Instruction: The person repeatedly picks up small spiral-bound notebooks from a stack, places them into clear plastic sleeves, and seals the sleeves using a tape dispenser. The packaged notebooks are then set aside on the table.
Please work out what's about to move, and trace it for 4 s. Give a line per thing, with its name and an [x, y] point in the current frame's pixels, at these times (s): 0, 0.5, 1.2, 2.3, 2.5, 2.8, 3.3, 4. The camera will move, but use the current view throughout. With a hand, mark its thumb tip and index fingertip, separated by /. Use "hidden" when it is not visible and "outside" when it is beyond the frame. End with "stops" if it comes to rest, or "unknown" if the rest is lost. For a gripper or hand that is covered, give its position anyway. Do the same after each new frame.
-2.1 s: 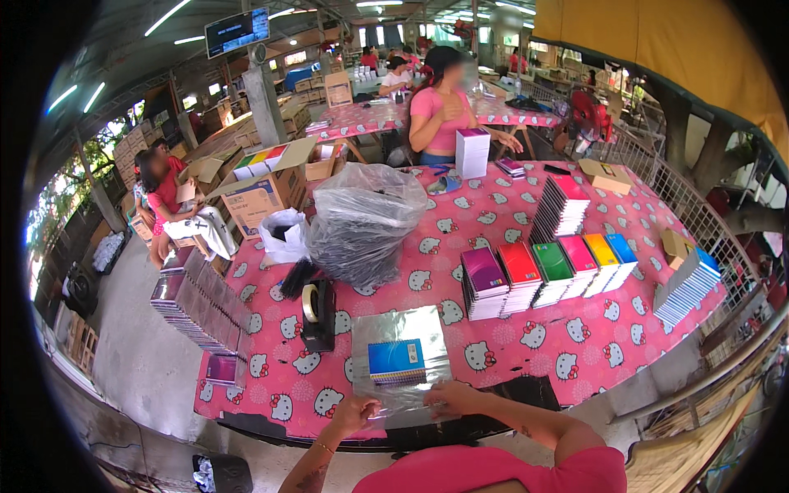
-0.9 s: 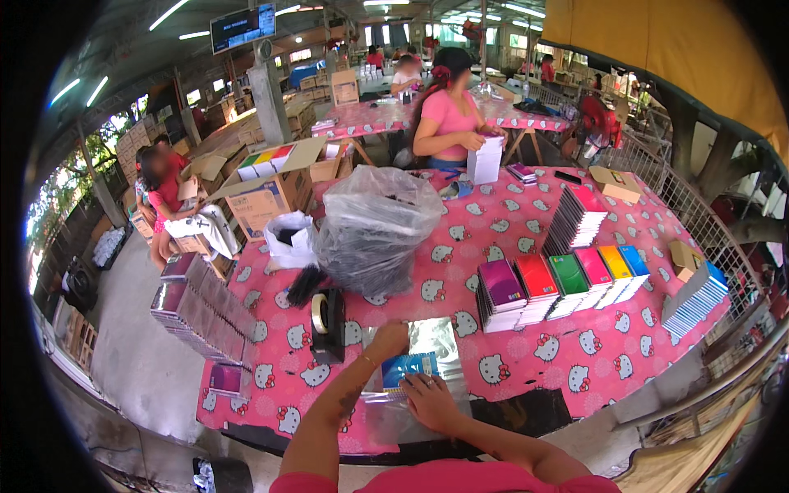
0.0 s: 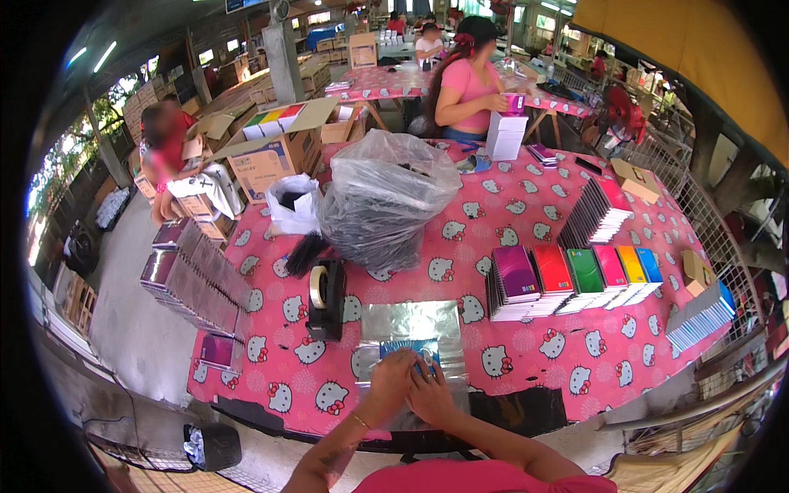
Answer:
stack of spiral notebooks with blue and purple outer covers: [409, 356] [408, 353] [411, 356] [410, 356] [408, 356] [407, 358] [414, 369] [412, 372]
left hand: [412, 365]/[414, 355] [408, 373]/[411, 353] [312, 324]/[316, 327] [403, 354]/[396, 359] [405, 365]/[390, 366] [419, 381]/[413, 367] [360, 346]/[355, 332] [318, 337]/[318, 335]
right hand: [407, 392]/[407, 370] [422, 380]/[416, 354] [426, 379]/[424, 362] [425, 381]/[422, 366] [421, 381]/[420, 362] [411, 353]/[413, 339] [436, 338]/[426, 326] [393, 378]/[397, 354]

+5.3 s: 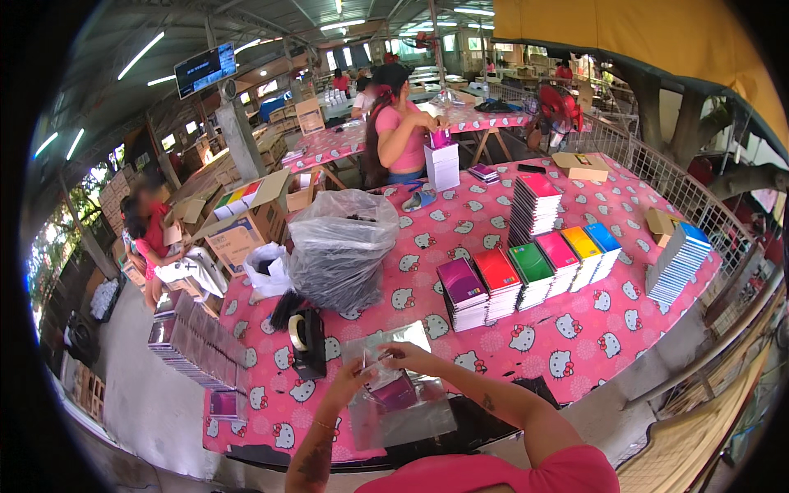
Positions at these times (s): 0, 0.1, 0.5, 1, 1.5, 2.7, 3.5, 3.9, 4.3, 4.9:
clear plastic wrapping sheet: [391, 383] [391, 381] [396, 391] [398, 389] [393, 386] [393, 386] [399, 377] [397, 388] [399, 398] [395, 397]
left hand: [373, 371]/[371, 357] [375, 371]/[377, 362] [382, 391]/[379, 373] [383, 373]/[368, 366] [303, 360]/[294, 359] [376, 360]/[383, 362] [384, 395]/[368, 376] [314, 360]/[307, 356] [303, 365]/[305, 364] [370, 385]/[372, 375]
right hand: [384, 362]/[377, 350] [382, 365]/[375, 350] [396, 384]/[381, 370] [388, 372]/[379, 353] [389, 368]/[387, 351] [386, 366]/[388, 345] [405, 385]/[406, 364] [396, 378]/[389, 365] [376, 399]/[375, 385] [374, 399]/[373, 382]

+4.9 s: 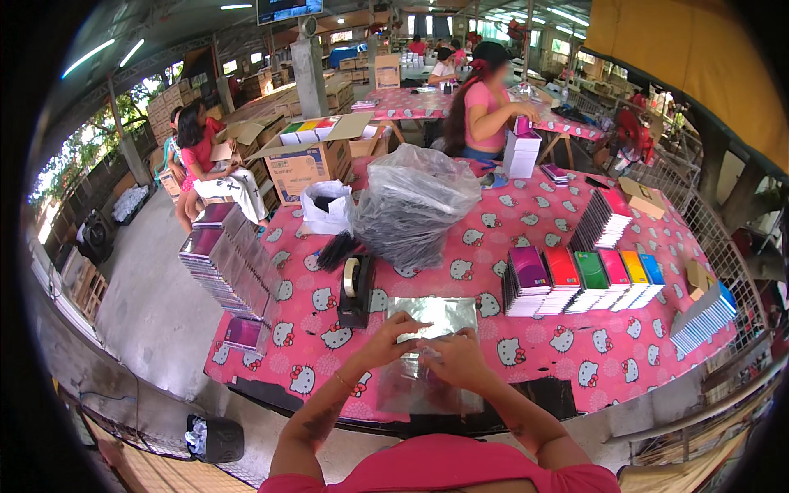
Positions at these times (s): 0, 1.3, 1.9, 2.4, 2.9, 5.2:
stack of spiral notebooks with blue and purple outer covers: [438, 367] [440, 359] [444, 355] [440, 357] [441, 358] [267, 331]
clear plastic wrapping sheet: [438, 365] [440, 356] [444, 353] [439, 354] [441, 355] [267, 331]
left hand: [418, 347]/[425, 337] [433, 350]/[436, 332] [442, 343]/[438, 324] [345, 301]/[342, 303] [371, 318]/[368, 318] [624, 313]/[631, 291]
right hand: [423, 362]/[425, 345] [449, 356]/[445, 320] [450, 347]/[453, 328] [446, 343]/[449, 329] [449, 344]/[453, 330] [645, 303]/[649, 280]

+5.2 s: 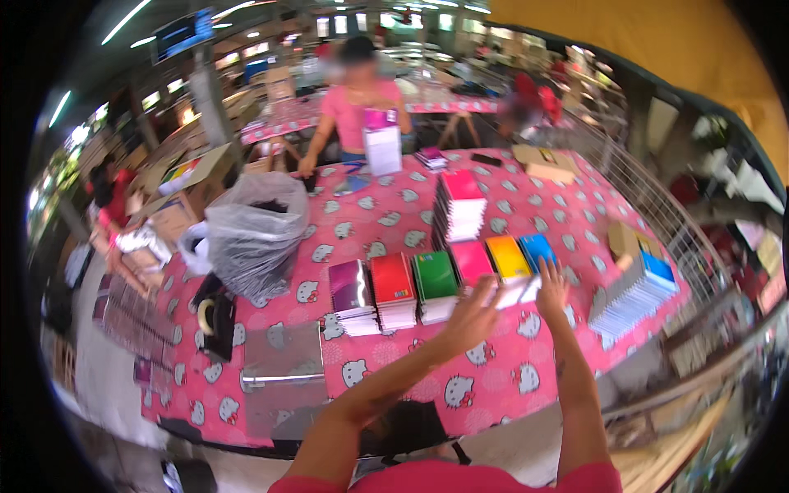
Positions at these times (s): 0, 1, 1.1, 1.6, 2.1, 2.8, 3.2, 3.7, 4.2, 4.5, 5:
blue spiral notebook: [538, 253] [498, 361] [498, 361] hidden hidden hidden hidden hidden hidden hidden hidden
green spiral notebook: [435, 275] [436, 273] [441, 274] [492, 377] [540, 380] [540, 380] [540, 380] hidden hidden hidden hidden
pink spiral notebook: [472, 264] [472, 264] [471, 259] [496, 373] [504, 361] hidden hidden hidden hidden hidden hidden
yellow spiral notebook: hidden [507, 253] [507, 253] [507, 253] [507, 254] [504, 348] [504, 348] [504, 348] hidden hidden hidden
red spiral notebook: [392, 279] [392, 279] [392, 279] [392, 279] [392, 274] [489, 365] hidden hidden hidden hidden hidden
pink spiral notebook: hidden hidden hidden [473, 260] [473, 260] [476, 263] [492, 365] hidden hidden hidden hidden
red spiral notebook: hidden hidden hidden hidden hidden [406, 272] [452, 303] [495, 385] stops
blue spiral notebook: hidden [536, 249] [536, 249] [536, 249] [536, 249] [536, 249] [536, 249] [539, 263] [490, 373] [502, 355] [490, 361]
green spiral notebook: hidden hidden hidden [435, 272] [435, 272] [435, 272] [435, 272] [435, 272] [496, 342] [496, 366] [446, 328]
left hand: [495, 314]/[498, 287] [440, 300]/[439, 274] [438, 299]/[440, 277] [493, 347]/[468, 347] [382, 305]/[384, 282] [423, 300]/[419, 274] [430, 301]/[424, 287] [469, 325]/[462, 319] [470, 373]/[483, 361] [466, 361]/[467, 347] [432, 332]/[426, 321]
right hand: [543, 287]/[542, 259] [493, 292]/[491, 261] [486, 287]/[484, 264] [501, 354]/[495, 352] [521, 286]/[519, 274] [488, 291]/[484, 275] [499, 376]/[498, 361] [551, 289]/[551, 279] [508, 351]/[502, 343] [514, 340]/[513, 324] [499, 352]/[501, 335]

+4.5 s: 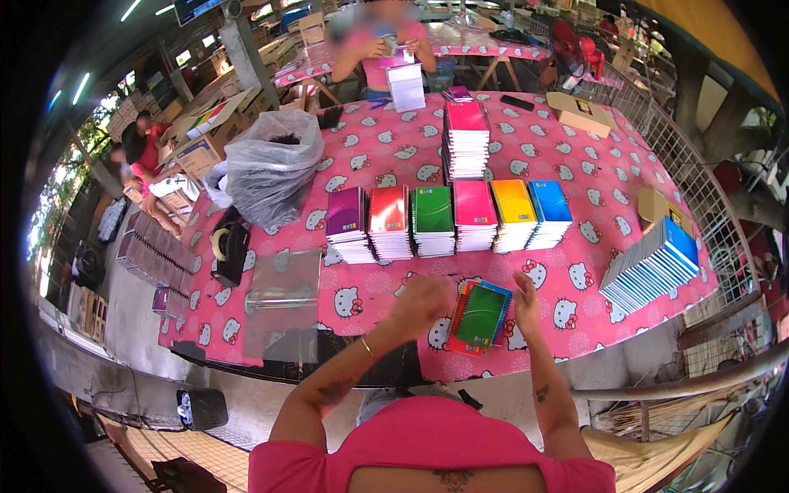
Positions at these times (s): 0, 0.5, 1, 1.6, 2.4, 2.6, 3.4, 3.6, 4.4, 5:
stack of assorted spiral notebooks: [480, 317] [480, 317] [480, 317] [479, 317] [462, 320] [413, 333] [356, 335] [349, 332] [283, 302] [286, 302]
blue spiral notebook: [498, 308] [484, 312] [483, 312] [481, 312] [491, 314] hidden hidden hidden hidden hidden
green spiral notebook: [480, 316] [433, 267] [429, 207] stops
purple spiral notebook: [345, 211] [345, 211] [345, 211] [451, 266] [467, 313] [421, 325] hidden hidden hidden hidden
left hand: [449, 304]/[451, 290] [419, 270]/[416, 257] [393, 205]/[380, 198] [425, 255]/[435, 246] [436, 342]/[435, 302] [402, 361]/[407, 330] [358, 359]/[348, 314] [351, 359]/[331, 303] [274, 290]/[271, 305] [268, 327]/[264, 323]
right hand: [513, 294]/[514, 277] [493, 304]/[498, 286] [503, 307]/[511, 290] [499, 310]/[510, 298] [471, 309]/[468, 304] [427, 319]/[423, 319] [352, 357]/[374, 316] [355, 352]/[372, 319] [296, 300]/[305, 302] [316, 335]/[320, 330]

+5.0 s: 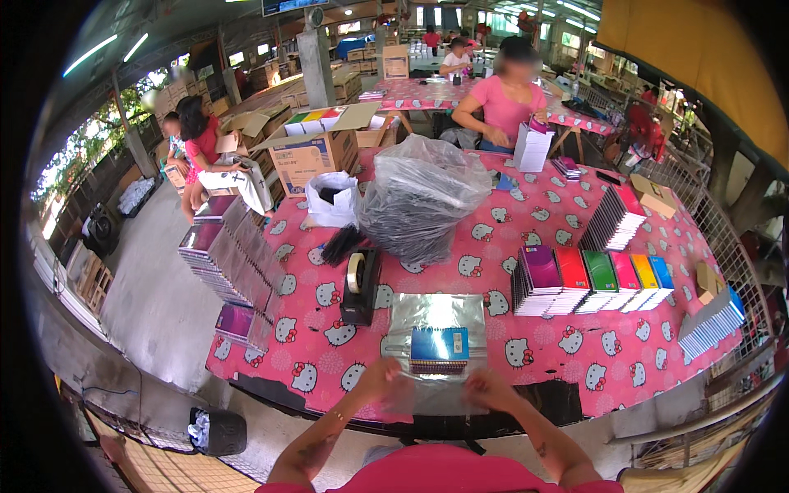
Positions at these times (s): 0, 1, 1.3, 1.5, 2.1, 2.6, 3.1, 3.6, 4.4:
left hand: [403, 374]/[394, 369] [395, 354]/[395, 352] [398, 340]/[395, 337] [363, 279]/[345, 258] [438, 305]/[436, 304] [439, 304]/[438, 296] [438, 311]/[439, 303] [435, 352]/[438, 341] [434, 360]/[435, 342]
right hand: [468, 384]/[471, 379] [473, 358]/[475, 345] [430, 380]/[430, 358] [432, 378]/[433, 356] [431, 375]/[430, 358] [434, 373]/[431, 357] [433, 373]/[430, 356] [427, 378]/[429, 357] [447, 364]/[447, 340]

